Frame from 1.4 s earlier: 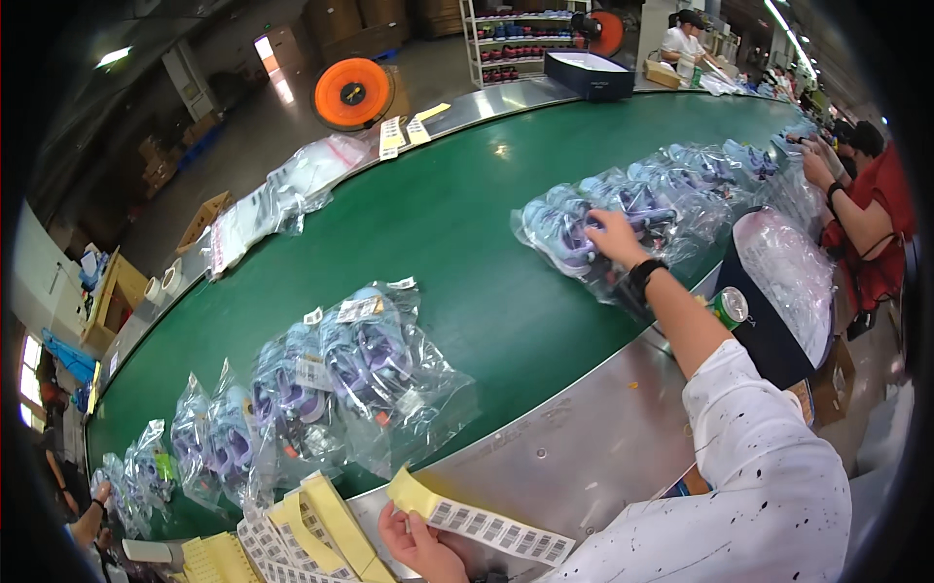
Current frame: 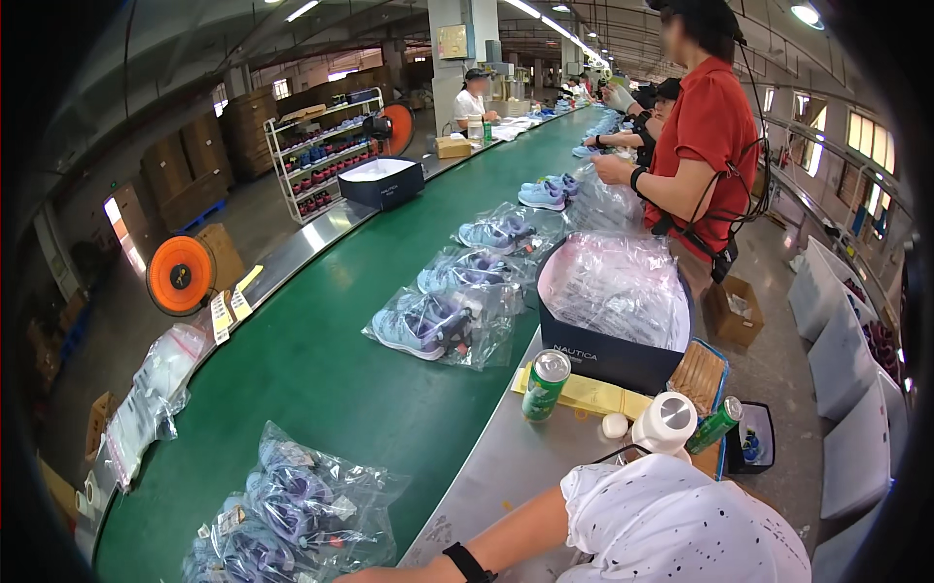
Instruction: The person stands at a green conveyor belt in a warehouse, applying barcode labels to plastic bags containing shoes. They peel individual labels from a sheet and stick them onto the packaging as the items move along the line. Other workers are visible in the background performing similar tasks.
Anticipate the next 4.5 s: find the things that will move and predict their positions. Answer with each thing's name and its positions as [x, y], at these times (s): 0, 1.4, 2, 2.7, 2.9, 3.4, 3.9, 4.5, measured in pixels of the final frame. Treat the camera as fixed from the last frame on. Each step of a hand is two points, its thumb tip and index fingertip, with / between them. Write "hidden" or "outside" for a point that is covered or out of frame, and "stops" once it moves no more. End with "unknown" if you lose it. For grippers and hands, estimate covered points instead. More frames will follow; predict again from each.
bagged pair of blue shoes: [430, 324] [430, 324] [430, 324] [404, 346] [376, 375] [307, 470] stops
white barcode sticker: hidden [208, 442] [240, 438] [261, 445] stops
right hand: outside [283, 431]/[269, 402] [286, 417]/[289, 417] [406, 305]/[415, 299] [373, 357]/[378, 347] outside outside outside

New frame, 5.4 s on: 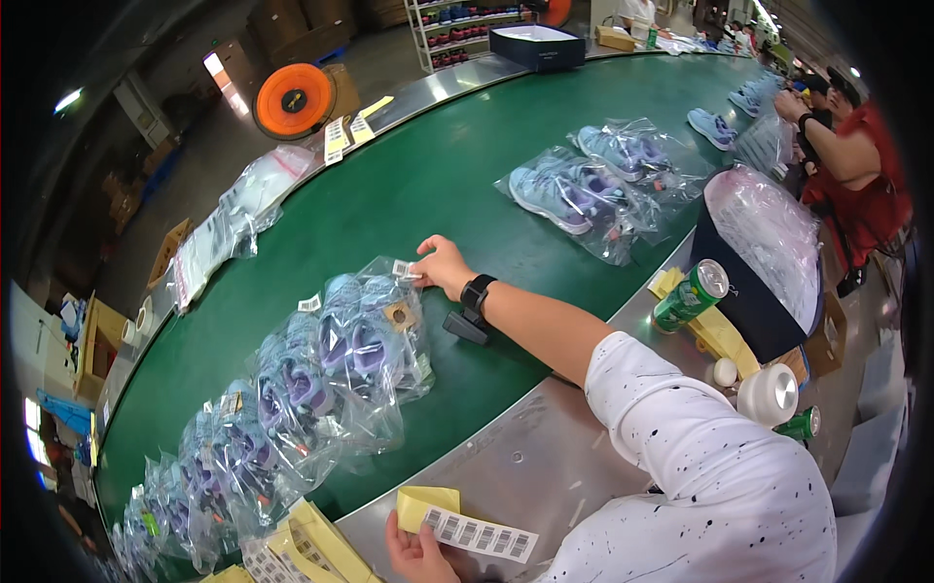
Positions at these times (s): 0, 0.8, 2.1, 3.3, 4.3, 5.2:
yellow barcode label strip: [464, 531] [476, 516] [470, 535] hidden hidden [482, 529]
bagged pair of blue shoes: [569, 197] [506, 242] [362, 372] stops
left hand: [425, 527]/[396, 511] [436, 514]/[412, 495] [428, 535]/[421, 522] [448, 534]/[429, 517] [462, 530]/[437, 509] [446, 523]/[425, 508]
right hand: [412, 264]/[416, 252] [516, 232]/[519, 212] [447, 515]/[446, 510] [443, 527]/[440, 518] [459, 520]/[456, 513] [389, 266]/[391, 265]

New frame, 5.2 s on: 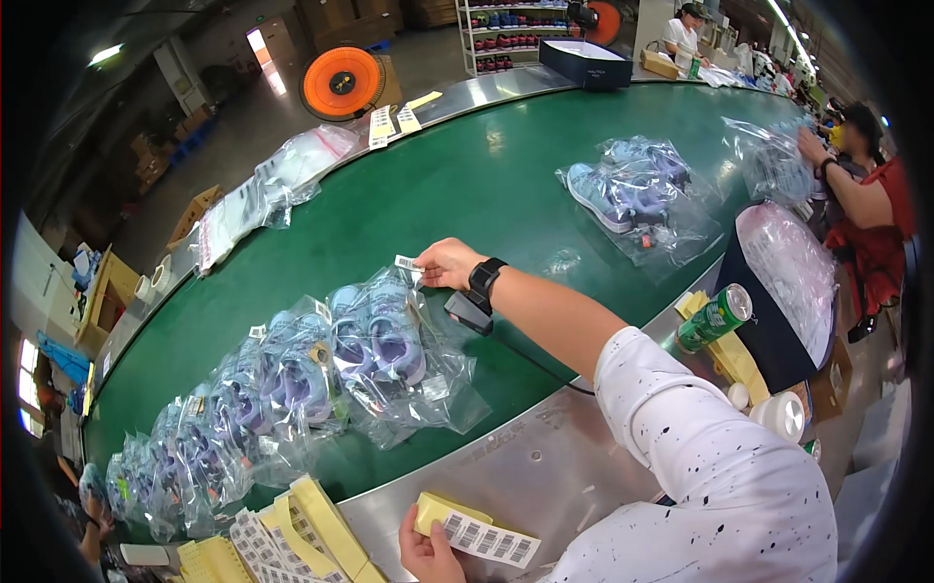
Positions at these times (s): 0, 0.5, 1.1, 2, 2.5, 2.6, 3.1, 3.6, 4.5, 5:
yellow barcode label strip: [476, 535] [474, 526] [478, 520] [484, 502] hidden hidden hidden hidden [475, 527] [466, 521]
bagged pair of blue shoes: [620, 200] [598, 195] [454, 293] [446, 298] stops
white barcode sticker: hidden hidden hidden hidden hidden hidden hidden hidden [390, 254] [365, 268]
left hand: [440, 525]/[419, 507] [444, 522]/[413, 503] [447, 521]/[431, 505] [459, 518]/[425, 492] [436, 508]/[429, 495] [433, 513]/[427, 503] [460, 513]/[455, 502] [491, 520]/[462, 493] [443, 522]/[428, 507] [429, 527]/[417, 513]
right hand: [413, 260]/[415, 259] [603, 158]/[605, 148] [453, 321]/[438, 290] [476, 492]/[478, 482] [452, 503]/[449, 499] [454, 513]/[451, 507] [482, 518]/[481, 511] [494, 528]/[490, 517] [401, 252]/[401, 255] [366, 272]/[370, 270]

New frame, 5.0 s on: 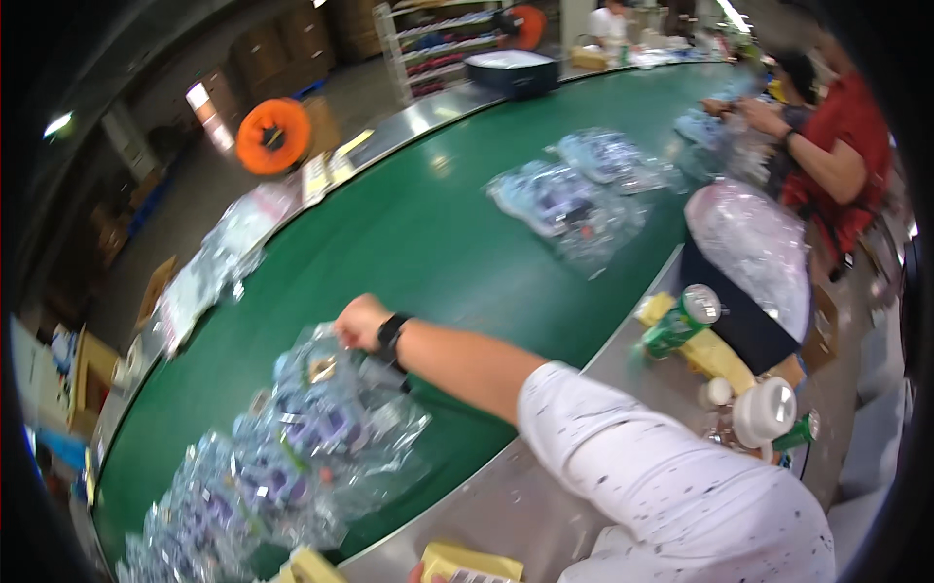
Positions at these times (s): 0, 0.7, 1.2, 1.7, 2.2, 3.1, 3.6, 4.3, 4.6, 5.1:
yellow barcode label strip: [471, 567] hidden hidden hidden [436, 565] [456, 578] outside [470, 582] [457, 574] [450, 573]
bagged pair of blue shoes: [552, 201] [558, 205] [401, 300] [292, 418] stops
bagged pair of blue shoes: [610, 159] [610, 159] [610, 159] [610, 159] [610, 159] [610, 159] [610, 159] [610, 159] [610, 159] [542, 225]
white barcode sticker: hidden hidden hidden hidden hidden [313, 279] [246, 358] [280, 370] [218, 419] [218, 419]
left hand: [436, 578]/[422, 566] [439, 571]/[421, 562] [456, 567]/[410, 550] outside/[420, 579] [447, 575]/[435, 562] [441, 576]/[419, 563] [435, 577]/[416, 562] [443, 576]/[420, 562] [440, 577]/[408, 564] [430, 573]/[412, 561]
right hand: [334, 327]/[337, 324] [585, 199]/[591, 190] [424, 331]/[415, 316] outside/[443, 576] [461, 573]/[464, 566] [358, 305]/[379, 272] [402, 287]/[406, 271] [369, 319]/[373, 300] [496, 202]/[493, 194] [506, 230]/[496, 219]

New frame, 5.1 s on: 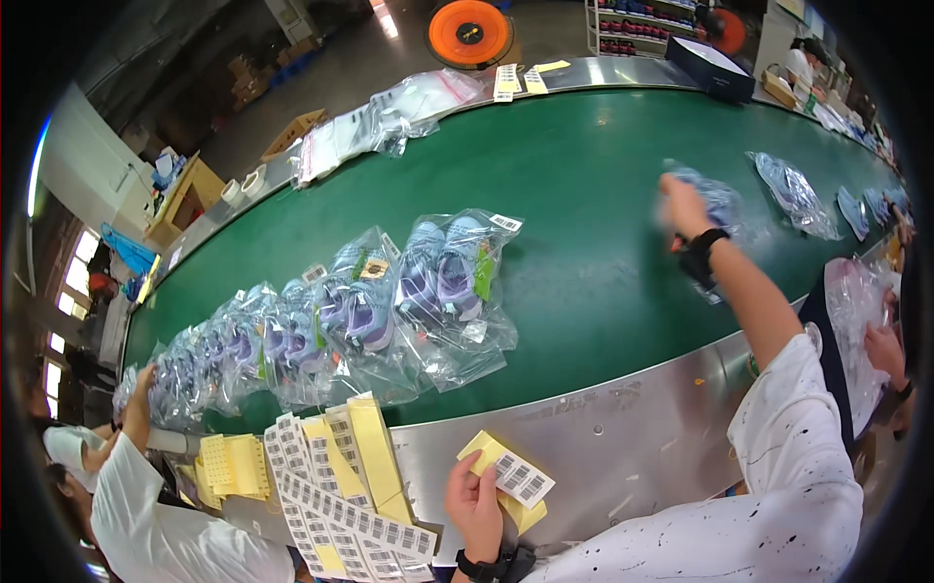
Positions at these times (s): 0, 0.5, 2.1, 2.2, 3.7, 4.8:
yellow barcode label strip: [508, 478] [488, 492] [525, 486] [526, 486] [518, 479] [513, 508]
bagged pair of blue shoes: [700, 211] [427, 272] stops
bagged pair of blue shoes: [791, 192] [791, 192] [791, 192] [791, 192] [741, 198] [537, 270]
white barcode sticker: hidden hidden [564, 196] [559, 195] [441, 227] [441, 227]
left hand: [491, 471]/[478, 453] [467, 484]/[464, 475] [492, 465]/[475, 446] [492, 465]/[475, 446] [492, 463]/[466, 441] [508, 512]/[502, 492]
right hand: [671, 201]/[665, 188] [496, 482]/[509, 472] [567, 195]/[565, 196] [561, 194]/[559, 195] [687, 202]/[688, 202] [530, 499]/[520, 486]

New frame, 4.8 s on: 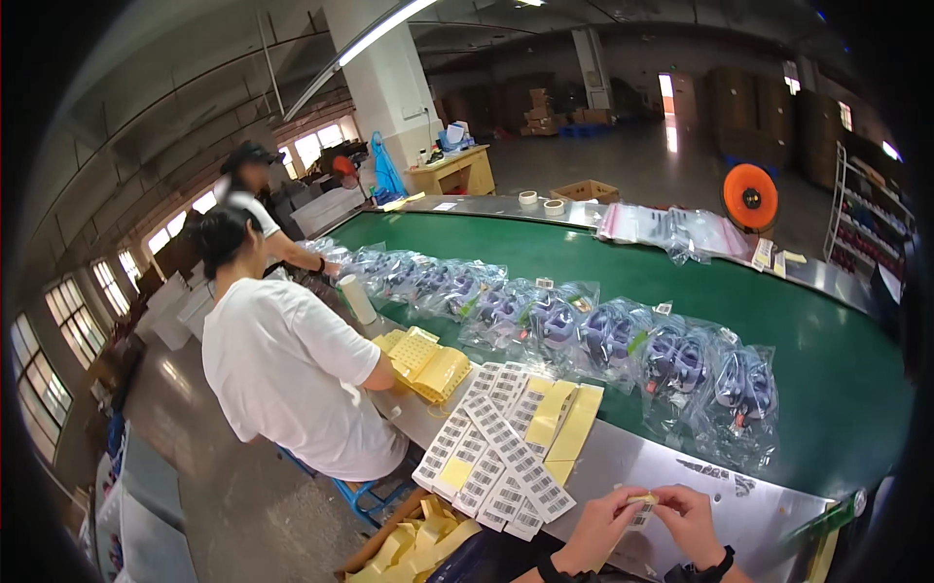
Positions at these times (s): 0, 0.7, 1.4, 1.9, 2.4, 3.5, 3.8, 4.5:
yellow barcode label strip: [641, 509] [622, 518] [615, 511] [614, 501] [607, 504] hidden hidden [636, 493]
white barcode sticker: hidden hidden [774, 337] [765, 344] [736, 349] [710, 344] stops
left hand: [641, 505]/[643, 491] [621, 519]/[624, 496] [616, 499]/[611, 477] [611, 505]/[607, 484] [603, 509]/[601, 489] [594, 498]/[590, 482] [605, 496]/[600, 478] [624, 471]/[625, 455]
right hand: [656, 508]/[656, 496] [643, 515]/[645, 510] [763, 356]/[774, 343] [755, 365]/[765, 348] [744, 347]/[746, 348] unknown

